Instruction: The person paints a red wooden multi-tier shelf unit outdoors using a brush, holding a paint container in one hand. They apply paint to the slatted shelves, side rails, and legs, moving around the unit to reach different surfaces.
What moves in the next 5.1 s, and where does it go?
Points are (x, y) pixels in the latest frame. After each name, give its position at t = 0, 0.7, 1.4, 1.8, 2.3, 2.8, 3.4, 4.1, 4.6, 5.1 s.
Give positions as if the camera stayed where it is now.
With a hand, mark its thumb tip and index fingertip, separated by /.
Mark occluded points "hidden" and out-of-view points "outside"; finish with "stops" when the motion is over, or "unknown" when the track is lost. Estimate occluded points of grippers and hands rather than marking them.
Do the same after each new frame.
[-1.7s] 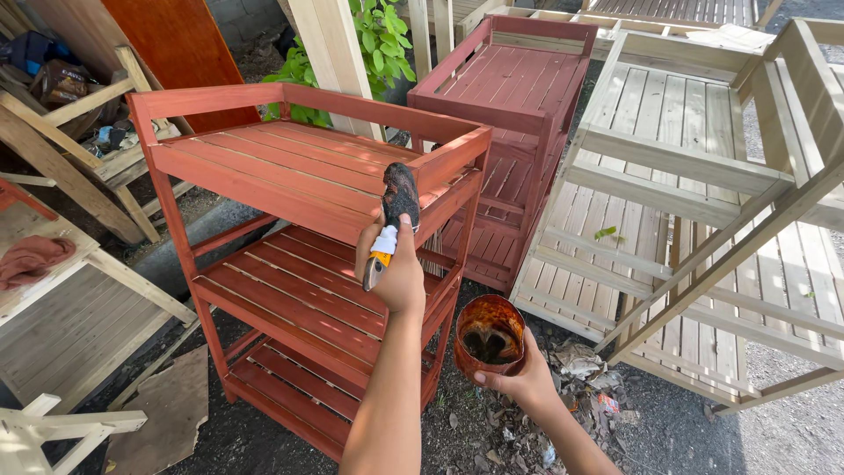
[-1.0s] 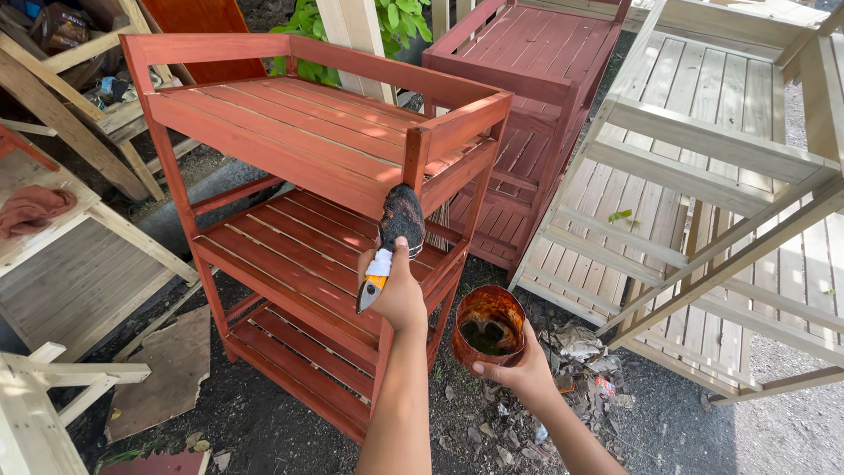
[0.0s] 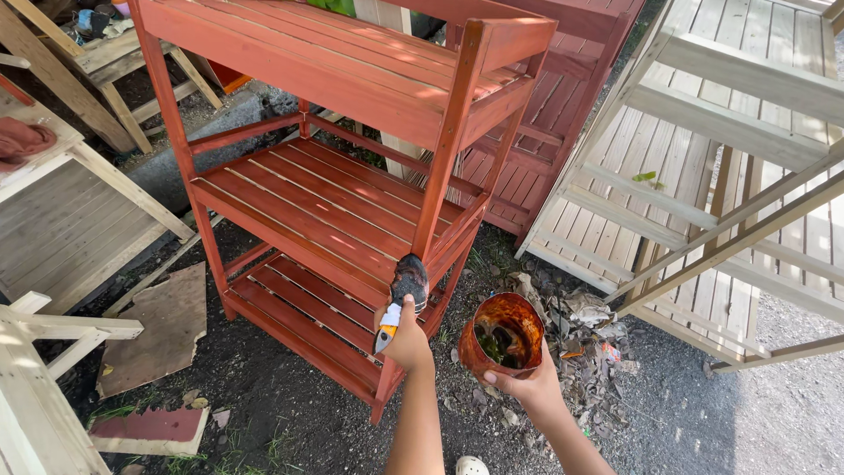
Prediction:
paintbrush with taped yellow handle: (401, 301) (396, 343) (385, 380) (380, 404) (378, 434) (372, 455) (360, 458) (380, 404) (401, 326) (426, 213)
orange-stained paint container: (502, 339) (467, 368) (446, 382) (441, 397) (439, 414) (429, 421) (441, 433) (457, 420) (495, 387) (548, 339)
left hand: (405, 298)/(395, 302) (401, 340)/(388, 340) (389, 381)/(376, 385) (383, 404)/(371, 405) (380, 434)/(371, 436) (374, 451)/(365, 458) (362, 453)/(355, 460) (383, 401)/(374, 405) (407, 315)/(399, 325) (435, 199)/(423, 205)
right hand: (490, 377)/(511, 327) (453, 401)/(473, 358) (436, 412)/(449, 370) (433, 427)/(445, 385) (433, 443)/(443, 401) (423, 446)/(430, 407) (435, 460)/(442, 419) (452, 453)/(461, 408) (486, 423)/(497, 370) (535, 378)/(552, 318)

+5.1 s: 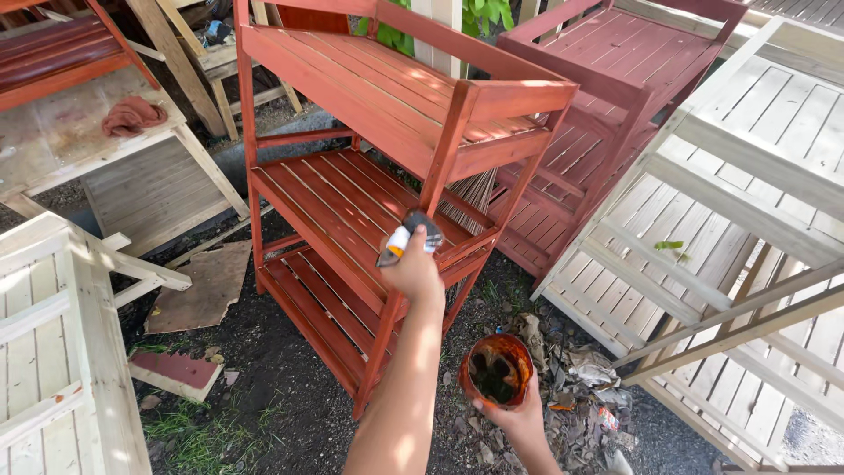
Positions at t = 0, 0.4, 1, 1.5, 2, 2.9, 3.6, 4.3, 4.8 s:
paintbrush with taped yellow handle: (409, 237) (427, 114) (365, 116) (383, 192) (394, 249) (380, 282) (278, 368) (340, 395) (354, 389)
orange-stained paint container: (497, 372) (505, 343) (474, 358) (421, 369) (459, 377) (462, 379) (412, 402) (384, 444) (375, 442)
left hand: (418, 227)/(408, 230) (445, 102)/(434, 106) (362, 106)/(360, 104) (391, 195)/(381, 188) (401, 255)/(391, 247) (388, 286)/(379, 283) (268, 368)/(275, 365) (347, 397)/(345, 390) (352, 391)/(353, 386)
right hand: (475, 403)/(507, 355) (481, 377)/(518, 328) (437, 379)/(491, 354) (384, 388)/(439, 361) (423, 395)/(479, 370) (427, 400)/(479, 372) (387, 428)/(427, 396) (362, 464)/(394, 440) (352, 456)/(386, 434)

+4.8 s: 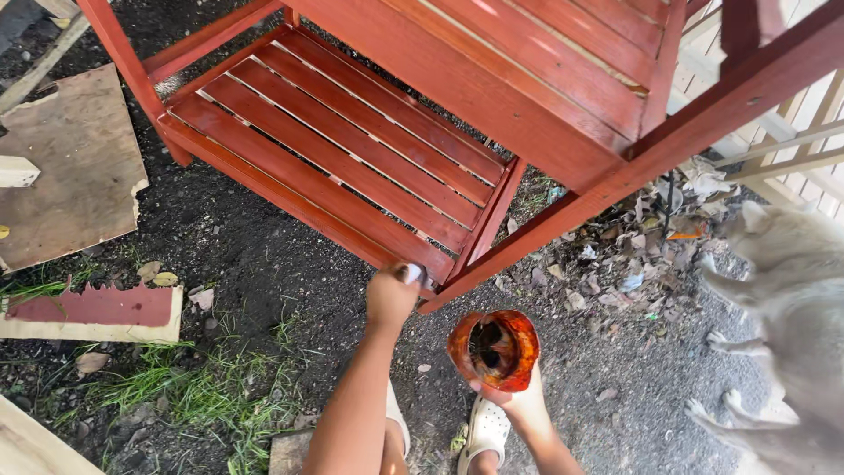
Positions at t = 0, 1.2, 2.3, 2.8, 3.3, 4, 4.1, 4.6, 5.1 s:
paintbrush with taped yellow handle: (413, 274) (342, 260) (271, 230) (144, 176) (218, 198) (319, 249) (277, 220) (215, 159) (396, 267)
orange-stained paint container: (494, 351) (476, 323) (427, 288) (385, 261) (388, 258) (402, 249) (409, 246) (428, 251) (480, 305)
left hand: (413, 278)/(409, 269) (329, 256)/(327, 264) (251, 224)/(258, 229) (117, 159)/(136, 167) (204, 194)/(209, 207) (306, 243)/(307, 249) (261, 214)/(260, 223) (223, 163)/(215, 147) (408, 266)/(408, 262)
right hand: (474, 383)/(501, 331) (452, 353)/(471, 318) (403, 321)/(424, 284) (363, 288)/(390, 244) (368, 289)/(388, 252) (379, 284)/(403, 247) (387, 281)/(412, 242) (404, 283)/(427, 244) (455, 339)/(478, 299)

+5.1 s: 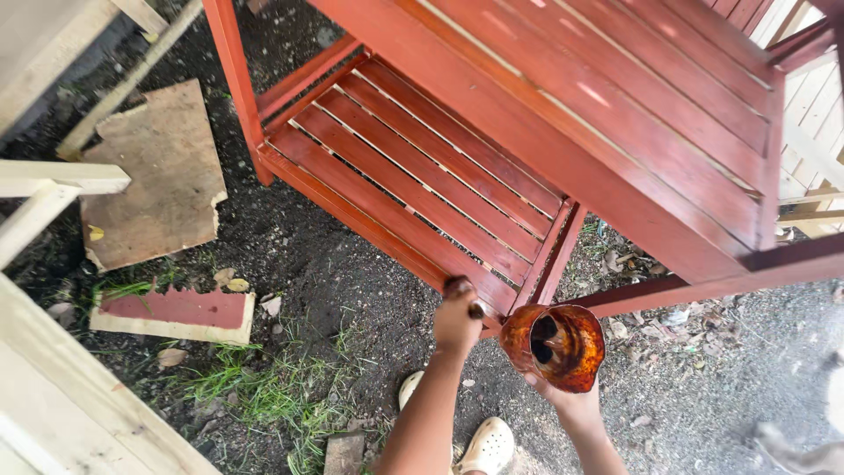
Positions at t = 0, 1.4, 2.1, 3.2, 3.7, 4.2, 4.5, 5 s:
paintbrush with taped yellow handle: (466, 298) (623, 205) (381, 16) (529, 224) outside outside (436, 156) outside
orange-stained paint container: (553, 347) (744, 429) (781, 431) (715, 424) (640, 329) (627, 305) (634, 289) (618, 278)
left hand: (478, 298)/(478, 294) (666, 204)/(640, 192) (419, 33)/(403, 18) (491, 251)/(496, 249) outside outside (463, 152)/(448, 142) outside
right hand: (529, 378)/(548, 339) (687, 467)/(766, 414) (712, 440)/(802, 428) (647, 444)/(744, 423) (578, 360)/(667, 317) (567, 344)/(665, 289) (570, 329)/(661, 282) (559, 320)/(648, 267)

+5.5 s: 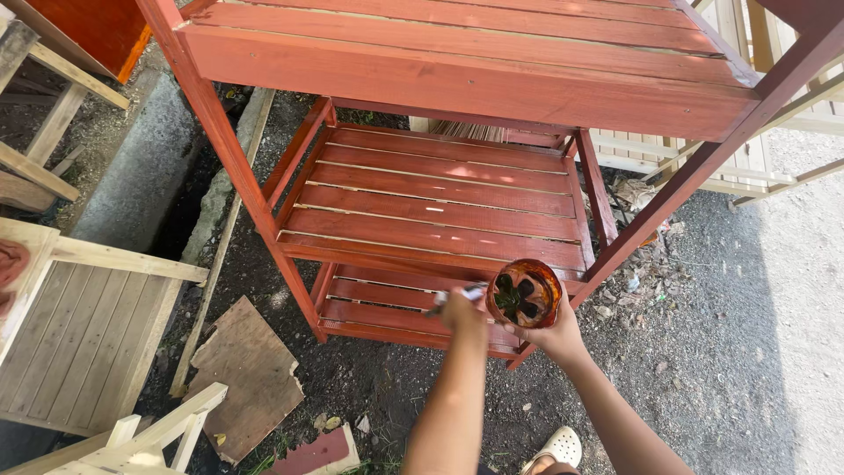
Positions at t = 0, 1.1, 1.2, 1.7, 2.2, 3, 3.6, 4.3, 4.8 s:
paintbrush with taped yellow handle: (458, 298) (314, 273) (341, 280) (351, 280) (474, 280) (579, 299) (551, 307) (362, 273) (327, 310)
orange-stained paint container: (524, 294) (523, 293) (518, 293) (537, 294) (572, 309) (653, 351) (671, 375) (555, 341) (502, 339)
left hand: (451, 282)/(448, 287) (300, 276)/(296, 285) (333, 277)/(329, 289) (351, 269)/(334, 276) (485, 269)/(478, 273) (584, 299)/(579, 292) (547, 328)/(545, 326) (346, 301)/(347, 302) (330, 332)/(330, 328)
right hand: (507, 328)/(535, 280) (508, 327)/(536, 280) (503, 327)/(530, 279) (521, 328)/(550, 279) (552, 341)/(583, 293) (629, 383)/(662, 340) (641, 401)/(681, 367) (525, 365)/(569, 337) (477, 367)/(518, 321)

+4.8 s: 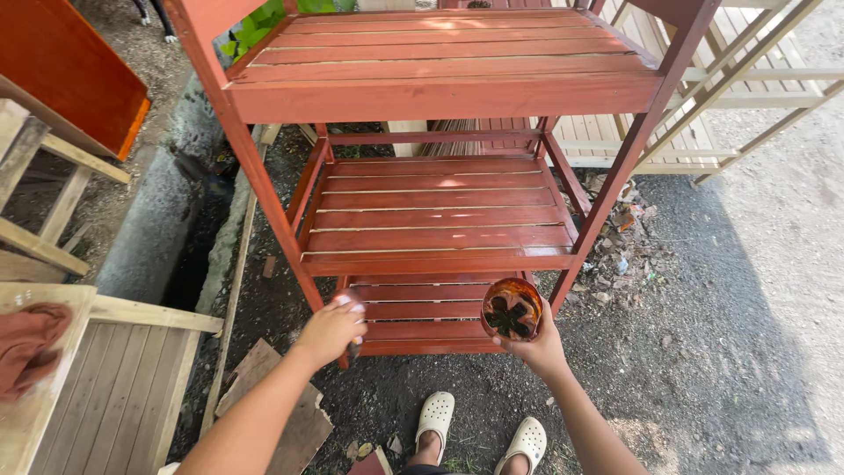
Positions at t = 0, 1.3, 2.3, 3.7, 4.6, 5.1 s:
paintbrush with taped yellow handle: (352, 317) (541, 308) (510, 293) (516, 216) (579, 188) (562, 235)
orange-stained paint container: (512, 311) (529, 288) (526, 291) (581, 231) (673, 242) (658, 255)
left hand: (357, 336)/(357, 332) (532, 315)/(540, 307) (508, 310)/(518, 290) (512, 219)/(509, 211) (594, 193)/(587, 172) (574, 241)/(564, 228)
right hand: (494, 338)/(522, 295) (504, 324)/(537, 264) (500, 325)/(517, 285) (563, 260)/(600, 217) (658, 264)/(689, 230) (643, 276)/(677, 244)

